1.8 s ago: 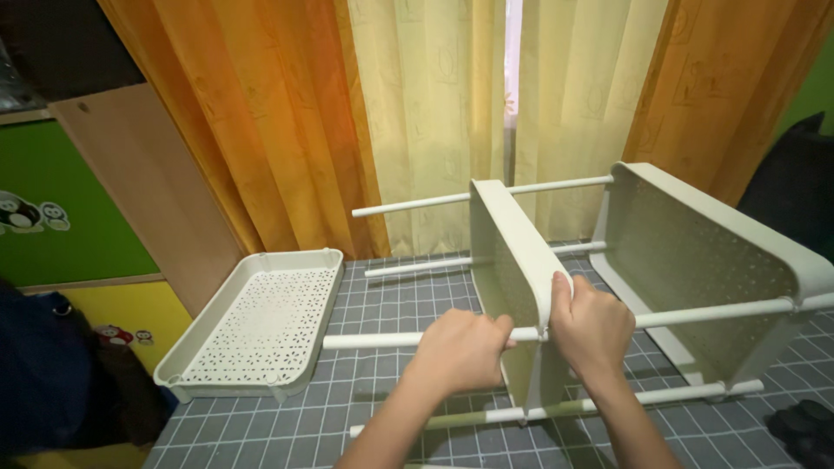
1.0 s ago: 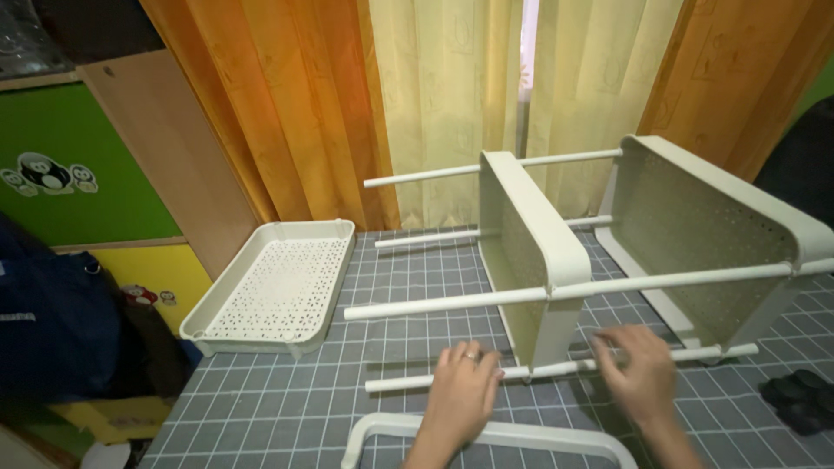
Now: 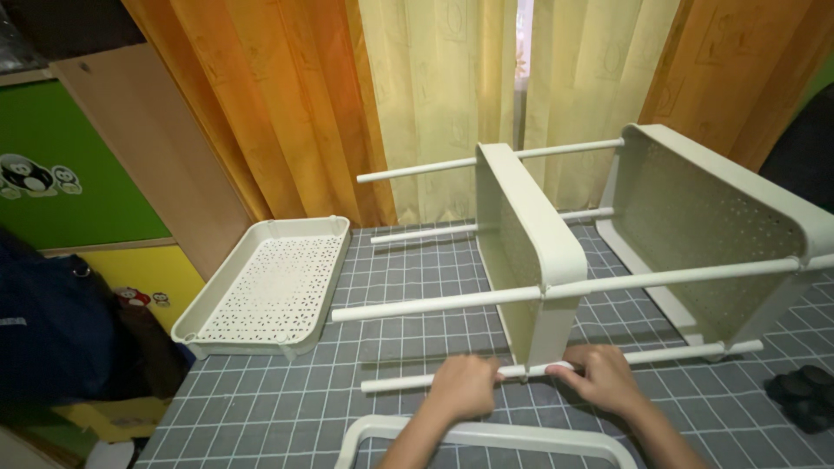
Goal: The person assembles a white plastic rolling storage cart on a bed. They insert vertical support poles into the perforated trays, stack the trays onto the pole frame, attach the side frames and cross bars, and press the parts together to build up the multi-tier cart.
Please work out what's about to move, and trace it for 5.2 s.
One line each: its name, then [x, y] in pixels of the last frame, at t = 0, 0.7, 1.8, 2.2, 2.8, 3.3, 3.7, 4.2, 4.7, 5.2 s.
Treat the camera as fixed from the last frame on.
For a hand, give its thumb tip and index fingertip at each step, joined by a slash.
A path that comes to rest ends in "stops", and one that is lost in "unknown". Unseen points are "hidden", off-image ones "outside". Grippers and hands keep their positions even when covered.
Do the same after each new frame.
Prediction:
white cart frame with two trays and poles: [534, 258] [531, 257] [541, 264] [537, 256] [538, 253] [532, 242] [528, 233] [527, 241] [530, 256] [524, 257]
left hand: [493, 384]/[491, 380] [502, 364]/[492, 347] [470, 218]/[468, 208] [467, 219]/[466, 219] [470, 226]/[471, 226] [470, 193]/[466, 190] [462, 168]/[458, 167] [466, 170]/[467, 159] [405, 315]/[405, 298] [377, 361]/[378, 354]
right hand: [551, 371]/[558, 363] [556, 368]/[559, 356] [562, 261]/[562, 261] [555, 250]/[554, 250] [549, 231]/[547, 233] [551, 184]/[546, 185] [513, 154]/[500, 146] [513, 157]/[505, 147] [561, 283]/[561, 260] [513, 320]/[553, 295]

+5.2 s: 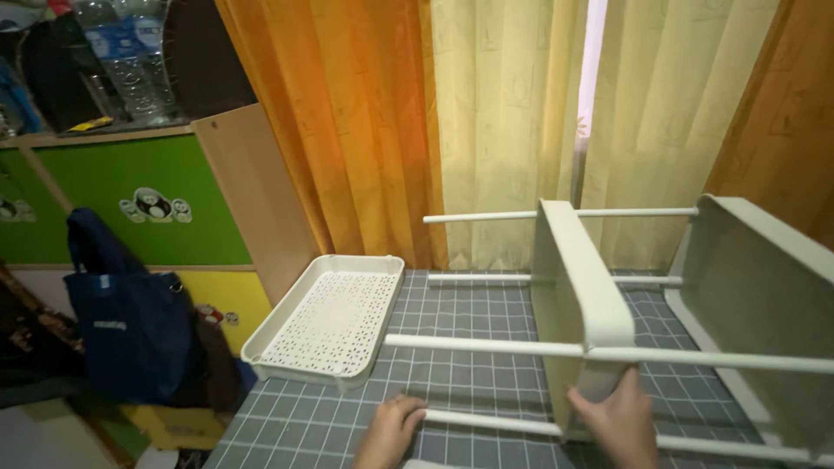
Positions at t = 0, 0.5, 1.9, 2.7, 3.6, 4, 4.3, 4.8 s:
white cart frame with two trays and poles: [582, 319] [600, 315] [596, 313] [597, 315] [593, 315] [592, 322] stops
white perforated tray: [331, 319] [331, 319] [349, 308] [385, 318] [398, 313] [395, 312] [399, 309] [391, 312]
left hand: [423, 413]/[424, 405] [353, 396]/[346, 371] [382, 344]/[364, 341] [366, 362]/[360, 357] [404, 429]/[402, 408] [398, 416]/[400, 400] stops
right hand: [570, 387]/[614, 365] [605, 391]/[649, 368] [619, 428]/[635, 388] [621, 437]/[641, 393] [619, 456]/[616, 440] [443, 445]/[444, 417] [445, 438]/[445, 423] [445, 438]/[448, 424]

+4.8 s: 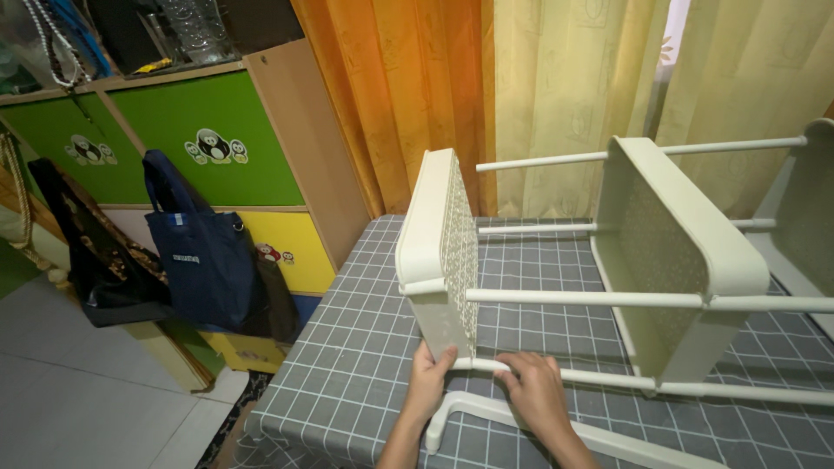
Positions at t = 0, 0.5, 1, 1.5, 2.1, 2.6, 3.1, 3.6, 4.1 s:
left hand: [451, 347]/[453, 335] [453, 348]/[458, 340] [461, 348]/[469, 342] [466, 349]/[474, 343] [430, 310]/[422, 296] [436, 275]/[452, 274] stops
right hand: [497, 373]/[500, 361] [500, 371]/[502, 360] [497, 377]/[491, 360] [495, 376]/[489, 363] [514, 328]/[514, 302] [496, 303]/[498, 287] stops

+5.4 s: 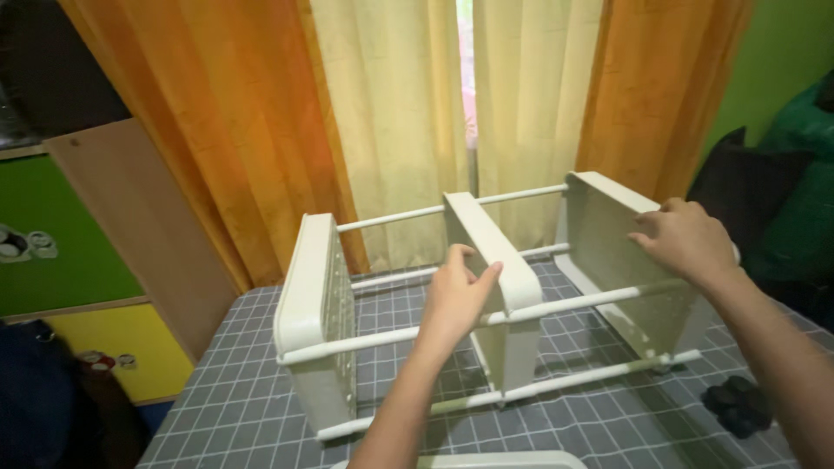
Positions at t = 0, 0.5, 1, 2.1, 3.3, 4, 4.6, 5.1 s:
white cart frame with two trays and poles: [495, 293] [498, 293] [480, 236] [461, 262] [460, 271] [458, 224] [460, 236] [466, 282]
white perforated tray: [317, 323] [320, 323] [302, 258] [282, 277] [270, 289] [261, 228] [283, 251] [288, 303]
left hand: [498, 264]/[468, 249] [509, 249]/[509, 253] [493, 260]/[481, 247] [466, 340]/[462, 317] [448, 193]/[454, 190] [452, 261]/[451, 214] [457, 309]/[462, 265] [481, 379]/[470, 348]
right hand: [629, 238]/[638, 218] [655, 237]/[677, 234] [684, 249]/[706, 227] [614, 318]/[670, 304] [671, 175]/[677, 167] [666, 250]/[685, 235] [645, 296]/[680, 251] [637, 346]/[676, 306]

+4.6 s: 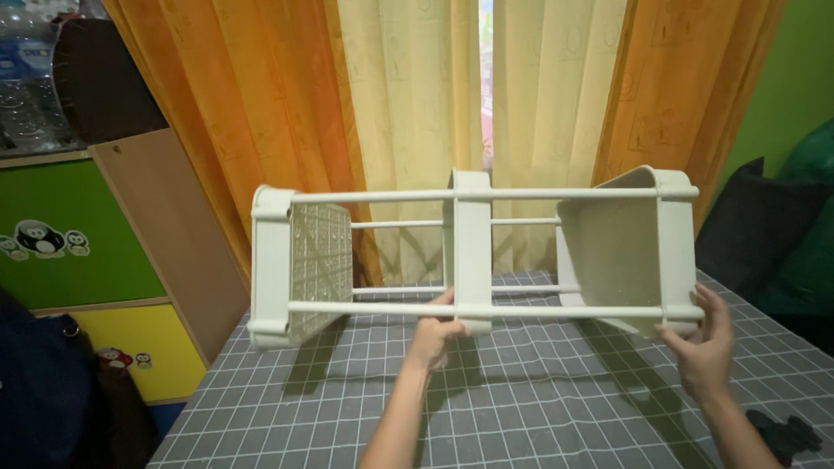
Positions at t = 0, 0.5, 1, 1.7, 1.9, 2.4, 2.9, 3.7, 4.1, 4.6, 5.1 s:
white cart frame with two trays and poles: [472, 258] [477, 303] [480, 311] [474, 312] [474, 312] [471, 312] [473, 313] [474, 312] stops
white perforated tray: [300, 264] [301, 315] [302, 322] [303, 322] [303, 322] [302, 317] [301, 318] [302, 318] [303, 318] [303, 319] [315, 317]
left hand: [466, 330]/[473, 287] [488, 402]/[477, 370] [489, 417]/[479, 397] [374, 416]/[373, 403] [282, 375]/[264, 369] [274, 339]/[272, 333] [270, 337]/[277, 332] [268, 336]/[277, 327] [272, 338]/[282, 329] [277, 336]/[279, 333] [272, 400]/[289, 389]
right hand: [658, 327]/[695, 284] [649, 378]/[691, 339] [647, 397]/[689, 364] [576, 368]/[573, 348] [376, 351]/[373, 330] [323, 348]/[321, 335] [321, 350]/[320, 337] [319, 358]/[316, 346] [320, 353]/[319, 342] [320, 354]/[319, 344] [348, 429]/[346, 406]

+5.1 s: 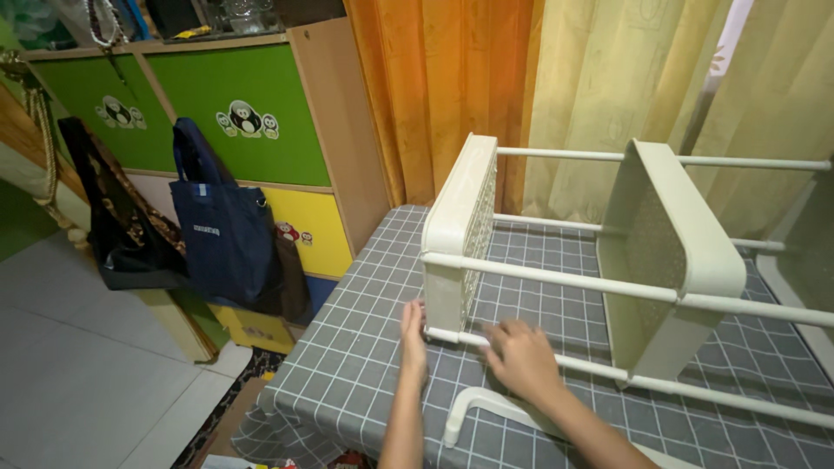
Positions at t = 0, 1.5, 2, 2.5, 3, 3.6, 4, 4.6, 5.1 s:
white cart frame with two trays and poles: [667, 267] [665, 269] [664, 264] [662, 263] [663, 261] [659, 263] [658, 264] [722, 269] [720, 268]
white perforated tray: [460, 234] [459, 236] [459, 232] [463, 231] [460, 232] [458, 234] [457, 233] [510, 252] [509, 250]
left hand: [412, 301]/[426, 296] [452, 326]/[442, 306] [403, 234]/[425, 241] [436, 218]/[454, 239] [414, 238]/[434, 236] [433, 308]/[440, 299] [435, 310]/[443, 306] [499, 338]/[494, 320] [503, 303]/[495, 278]
right hand: [483, 349]/[484, 327] [472, 351]/[474, 339] [601, 261]/[594, 281] [580, 265]/[583, 288] [580, 275]/[577, 280] [503, 351]/[515, 352] [546, 349]/[553, 327] [685, 347]/[695, 325] [624, 413]/[619, 393]

